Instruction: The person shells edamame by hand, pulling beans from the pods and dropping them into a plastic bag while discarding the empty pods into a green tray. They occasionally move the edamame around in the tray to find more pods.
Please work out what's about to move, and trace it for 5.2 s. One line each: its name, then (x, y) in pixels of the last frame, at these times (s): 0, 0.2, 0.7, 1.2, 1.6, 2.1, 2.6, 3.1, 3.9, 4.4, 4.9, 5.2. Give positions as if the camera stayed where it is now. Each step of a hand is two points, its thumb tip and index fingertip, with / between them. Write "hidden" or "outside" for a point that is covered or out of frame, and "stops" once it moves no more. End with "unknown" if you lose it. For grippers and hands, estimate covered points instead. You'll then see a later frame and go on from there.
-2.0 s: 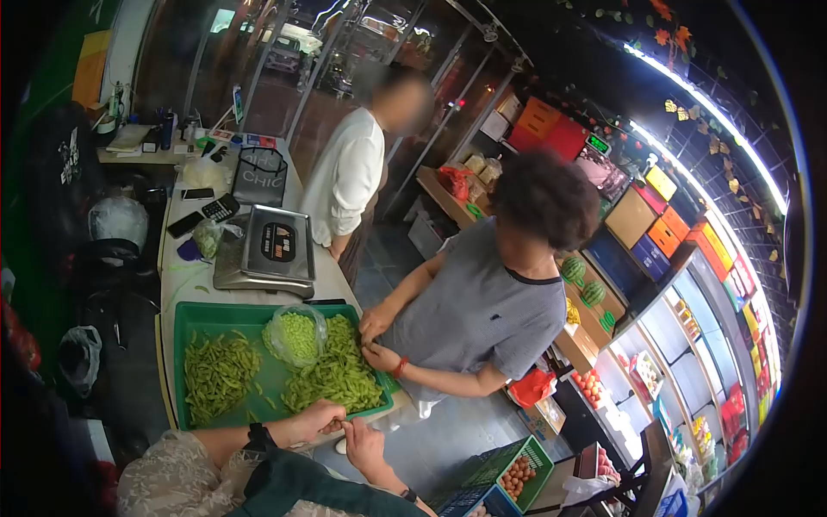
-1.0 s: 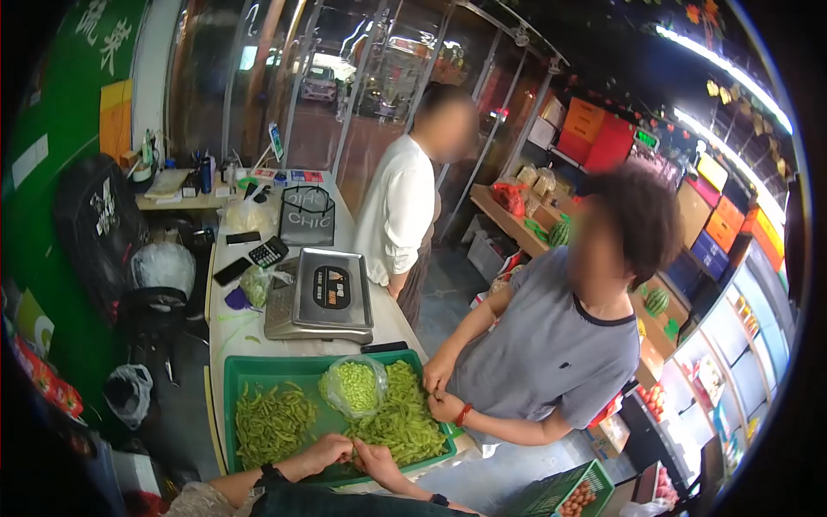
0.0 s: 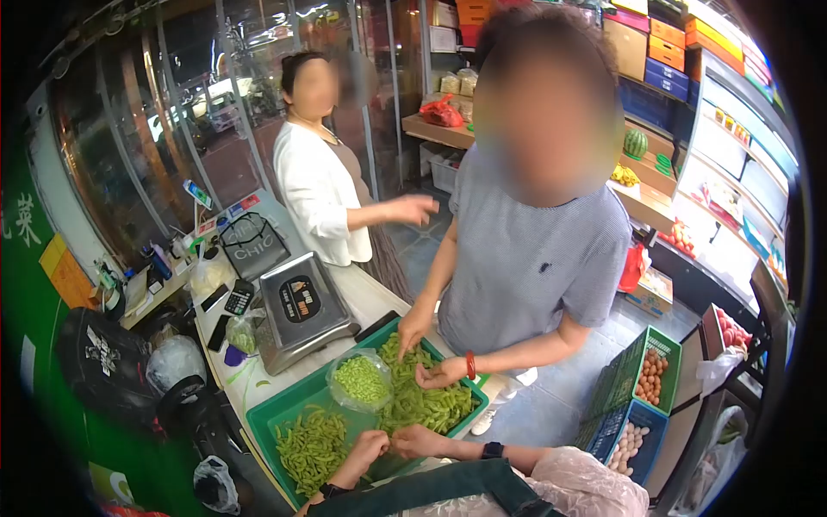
green edamame pod: (390, 441) (389, 439) (400, 431) (382, 430) (382, 432) (383, 430) (381, 437) (379, 460) (363, 459) (353, 449) (344, 439) (349, 437)
left hand: (387, 438)/(385, 447) (384, 437)/(381, 446) (401, 439)/(398, 449) (381, 433)/(389, 423) (377, 430)/(389, 429) (373, 429)/(382, 441) (374, 435)/(379, 443) (376, 462)/(386, 466) (353, 459)/(364, 462) (354, 450)/(353, 459) (334, 435)/(338, 447) (345, 432)/(354, 445)
right hand: (394, 442)/(396, 450) (397, 439)/(392, 445) (398, 417)/(397, 432) (382, 434)/(381, 428) (386, 436)/(385, 428) (386, 434)/(392, 432) (388, 443)/(390, 437) (375, 460)/(382, 466) (366, 453)/(363, 448) (361, 463)/(364, 457) (351, 450)/(350, 448) (357, 444)/(354, 442)

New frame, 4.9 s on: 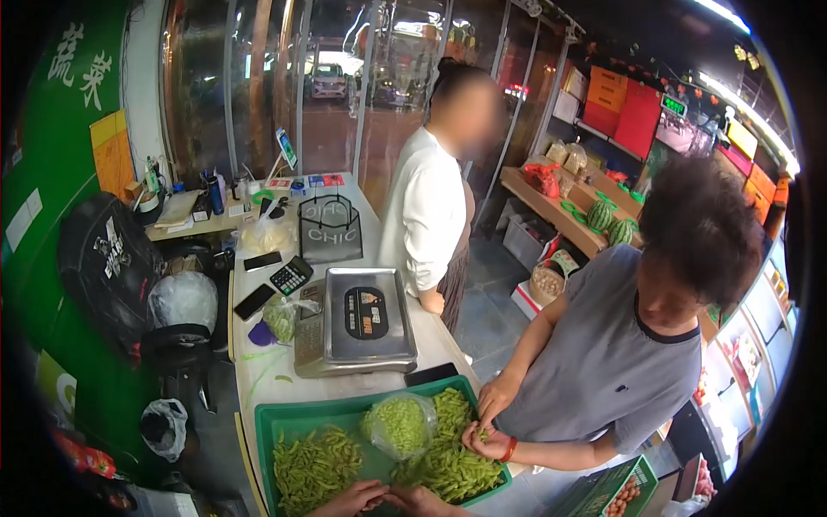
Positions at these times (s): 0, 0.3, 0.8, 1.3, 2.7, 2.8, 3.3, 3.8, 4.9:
green edamame pod: (389, 492) (392, 491) (396, 488) (394, 490) (402, 506) (405, 507) (401, 511) (400, 513) outside
left hand: (386, 490)/(385, 503) (390, 484)/(392, 498) (392, 481)/(395, 496) (391, 486)/(393, 495) (401, 504)/(403, 516) (400, 505)/(403, 516) (397, 508)/(401, 516) (394, 515)/outside outside
right hand: (387, 502)/(383, 498) (395, 498)/(390, 494) (394, 498)/(389, 491) (396, 497)/(397, 494) (407, 514)/(403, 508) outside/(405, 512) (407, 514)/(406, 511) outside/(408, 516) outside

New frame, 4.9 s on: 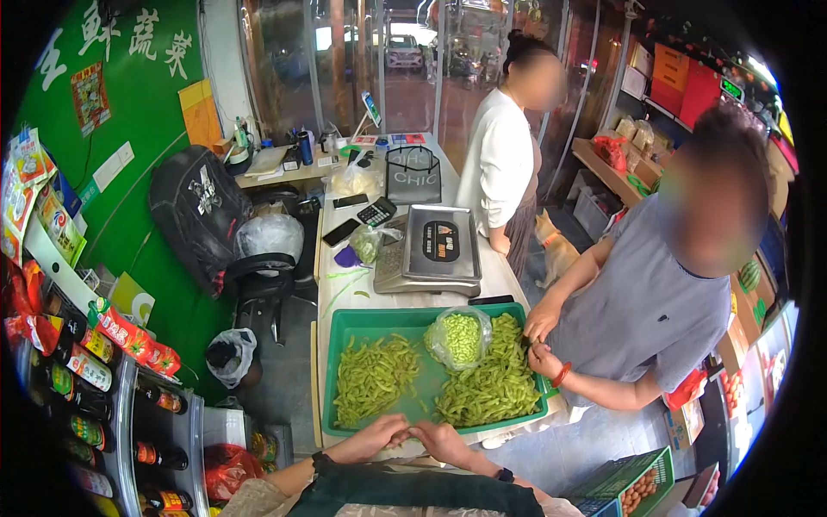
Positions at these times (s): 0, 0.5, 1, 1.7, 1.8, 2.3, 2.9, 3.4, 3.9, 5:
green edamame pod: (411, 429) (415, 437) (449, 450) (458, 442) (460, 440) (464, 432) (456, 410) (454, 393) (453, 391) (469, 389)
left hand: (404, 423)/(406, 434) (409, 433)/(411, 443) (446, 448)/(444, 456) (452, 440)/(454, 447) (455, 439)/(458, 445) (459, 428)/(459, 438) (452, 403)/(450, 411) (453, 392)/(451, 399) (450, 384)/(451, 388) (463, 391)/(469, 388)
right hand: (413, 433)/(416, 431) (417, 443)/(422, 442) (450, 457)/(455, 456) (458, 451)/(465, 450) (460, 449)/(467, 449) (471, 435)/(464, 445) (462, 407)/(457, 421) (458, 393)/(454, 409) (462, 388)/(454, 397) (502, 370)/(495, 385)

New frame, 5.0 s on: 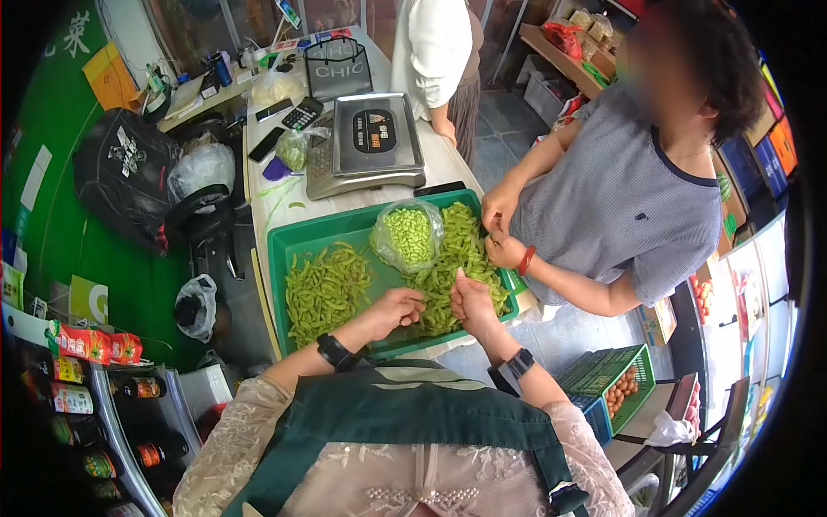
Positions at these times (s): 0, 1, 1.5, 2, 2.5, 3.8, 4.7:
green edamame pod: (425, 299) (386, 303) (408, 303) (419, 316) (425, 306) stops
left hand: (418, 302)/(425, 297) (381, 301)/(383, 304) (403, 296)/(405, 307) (413, 313)/(417, 320) (421, 310)/(421, 316) (420, 294)/(424, 284) (420, 304)/(418, 313)
right hand: (460, 272)/(454, 290) (424, 203)/(410, 211) (412, 304)/(419, 307) (426, 323)/(434, 321) (427, 302)/(423, 317) (421, 307)/(408, 322) (426, 310)/(437, 316)

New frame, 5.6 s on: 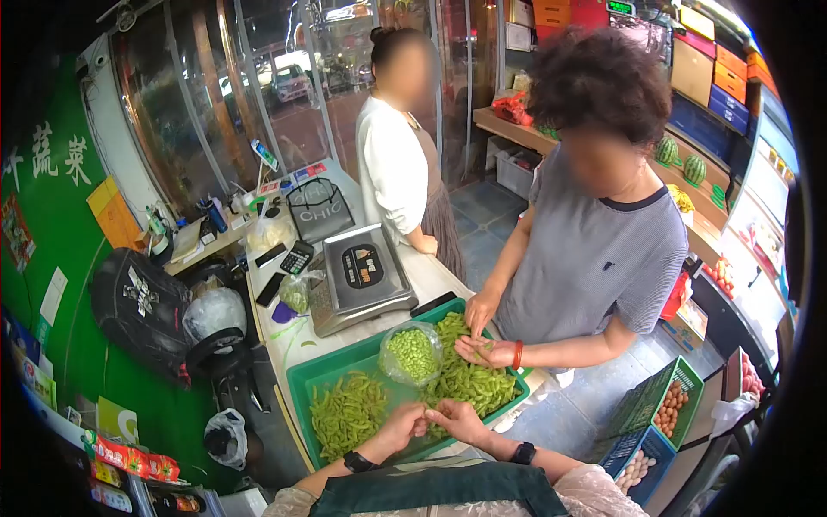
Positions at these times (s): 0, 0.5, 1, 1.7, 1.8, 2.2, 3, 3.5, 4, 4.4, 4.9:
left hand: (427, 411)/(422, 418) (424, 418)/(423, 424) (424, 415)/(425, 424) (431, 412)/(431, 420) (431, 410)/(432, 419) (437, 410)/(429, 415) (358, 407)/(358, 404) (335, 389)/(322, 377) (343, 386)/(339, 383) (340, 393)/(334, 387) (329, 404)/(323, 403)
right hand: (431, 411)/(437, 418) (434, 415)/(436, 429) (433, 417)/(431, 425) (435, 417)/(435, 423) (437, 416)/(437, 423) (445, 416)/(444, 418) (460, 403)/(454, 410) (440, 402)/(445, 420) (428, 411)/(433, 426) (430, 415)/(433, 428) (433, 420)/(436, 432)

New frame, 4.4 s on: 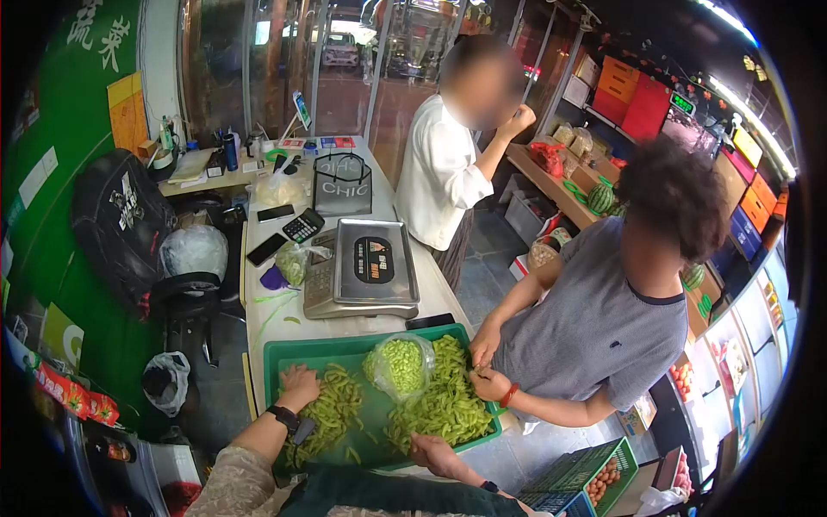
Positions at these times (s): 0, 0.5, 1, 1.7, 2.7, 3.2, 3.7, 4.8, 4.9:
green edamame pod: hidden hidden hidden hidden (398, 437) (414, 441) (416, 434) (400, 438) (400, 437)
left hand: (318, 384)/(312, 376) (304, 393)/(298, 390) (304, 398)/(298, 401) (306, 406)/(298, 401) (396, 440)/(401, 436) (417, 431)/(419, 442) (408, 428)/(404, 439) (396, 436)/(397, 442) (396, 436)/(397, 442)
right hand: (414, 435)/(415, 448) (412, 438)/(413, 451) (422, 440)/(425, 453) (429, 447)/(433, 461) (403, 432)/(403, 434) (426, 427)/(422, 428) (425, 431)/(429, 429) (412, 451)/(416, 445) (411, 450)/(413, 445)

